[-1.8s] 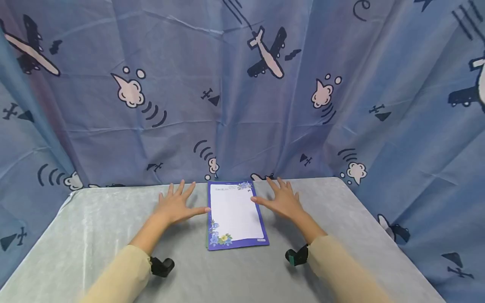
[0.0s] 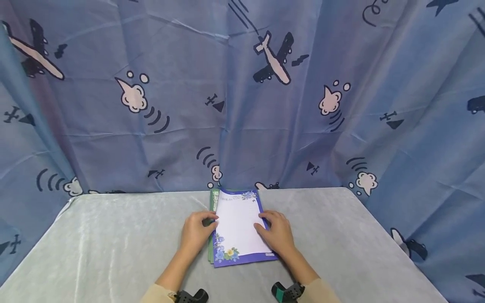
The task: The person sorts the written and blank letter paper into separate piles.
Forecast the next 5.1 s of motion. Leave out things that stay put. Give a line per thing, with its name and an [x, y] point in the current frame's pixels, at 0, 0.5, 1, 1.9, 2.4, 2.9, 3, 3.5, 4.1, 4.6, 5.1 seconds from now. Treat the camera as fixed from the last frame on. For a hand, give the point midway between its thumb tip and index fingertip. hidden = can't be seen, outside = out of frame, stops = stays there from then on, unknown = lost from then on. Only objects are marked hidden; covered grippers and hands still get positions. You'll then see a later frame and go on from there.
purple-bordered floral letter paper: [242, 226] [241, 225] [242, 224] [239, 222] [241, 224] [250, 223] [252, 222] [259, 214] [283, 203] [293, 206] [295, 206]
left hand: [226, 220] [225, 220] [226, 221] [223, 217] [225, 216] [232, 216] [233, 215] [246, 202] [268, 192] [277, 200] [279, 203]
right hand: [265, 219] [265, 219] [270, 215] [269, 213] [272, 215] [281, 211] [283, 209] [289, 202] [312, 192] [323, 192] [323, 193]

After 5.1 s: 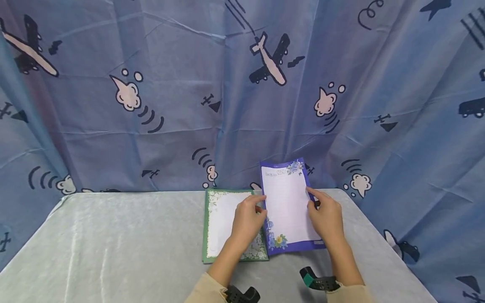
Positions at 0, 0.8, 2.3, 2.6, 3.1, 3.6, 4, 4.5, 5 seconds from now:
purple-bordered floral letter paper: [289, 206] [285, 210] [284, 220] stops
left hand: [273, 203] [271, 210] [273, 221] [274, 222] [274, 222] [251, 219] [221, 220] [215, 218] [218, 221]
right hand: [317, 194] [316, 202] [313, 216] stops

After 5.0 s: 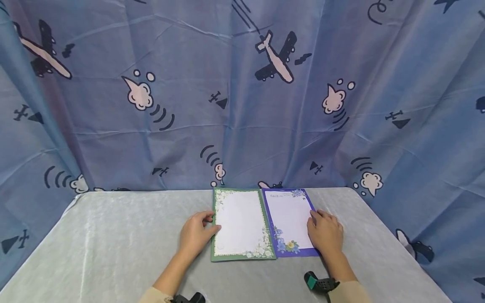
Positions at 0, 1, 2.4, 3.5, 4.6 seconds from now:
green-bordered floral letter paper: [241, 222] [240, 223] [240, 219] [239, 217] [221, 205]
left hand: [226, 220] [225, 220] [224, 218] [224, 215] [208, 200]
right hand: [320, 214] [277, 211] [269, 221] [271, 212] [253, 195]

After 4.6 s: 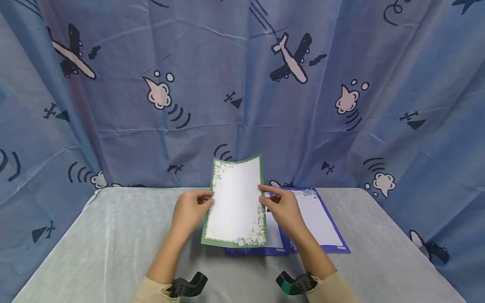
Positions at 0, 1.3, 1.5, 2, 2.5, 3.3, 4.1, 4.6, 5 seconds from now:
green-bordered floral letter paper: [236, 202] [199, 194] [197, 196] [195, 204] [195, 211] [194, 216] [193, 219] stops
left hand: [223, 197] [182, 188] [181, 189] [180, 196] [180, 205] [180, 210] [179, 217] stops
right hand: [267, 192] [232, 188] [231, 190] [228, 197] [227, 205] [225, 211] stops

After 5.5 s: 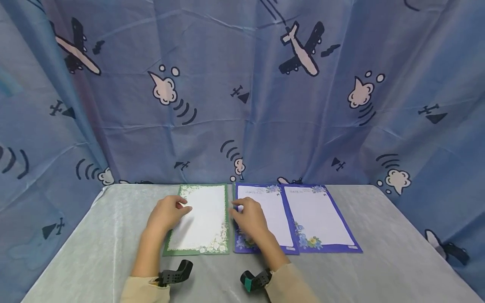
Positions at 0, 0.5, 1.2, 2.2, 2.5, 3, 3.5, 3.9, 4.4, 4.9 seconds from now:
purple-bordered floral letter paper: [262, 217] [262, 217] [262, 217] [263, 217] [263, 216] [263, 215] [264, 208] [263, 211] [273, 206] [298, 204]
left hand: [197, 206] [231, 214] [247, 213] [250, 220] [249, 219] [249, 219] [248, 213] [248, 209] [260, 201] [285, 194]
right hand: [240, 206] [273, 209] [294, 214] [292, 218] [292, 218] [294, 213] [296, 209] [297, 206] [303, 202] [323, 200]

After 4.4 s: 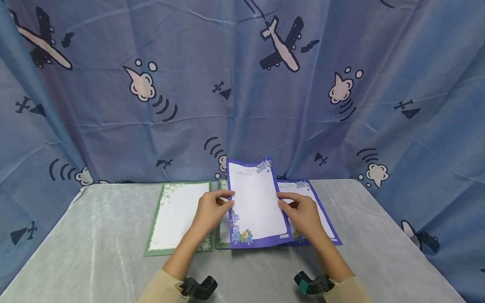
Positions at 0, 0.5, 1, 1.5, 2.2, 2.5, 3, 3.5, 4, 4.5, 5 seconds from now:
purple-bordered floral letter paper: [255, 203] [278, 200] [296, 190] [305, 193] [302, 200] [301, 206] [298, 209] stops
left hand: [243, 198] [267, 191] [283, 183] [291, 190] [287, 201] [287, 205] [286, 210] stops
right hand: [286, 198] [305, 195] [329, 189] [343, 189] [340, 197] [337, 200] [335, 205] [334, 208] stops

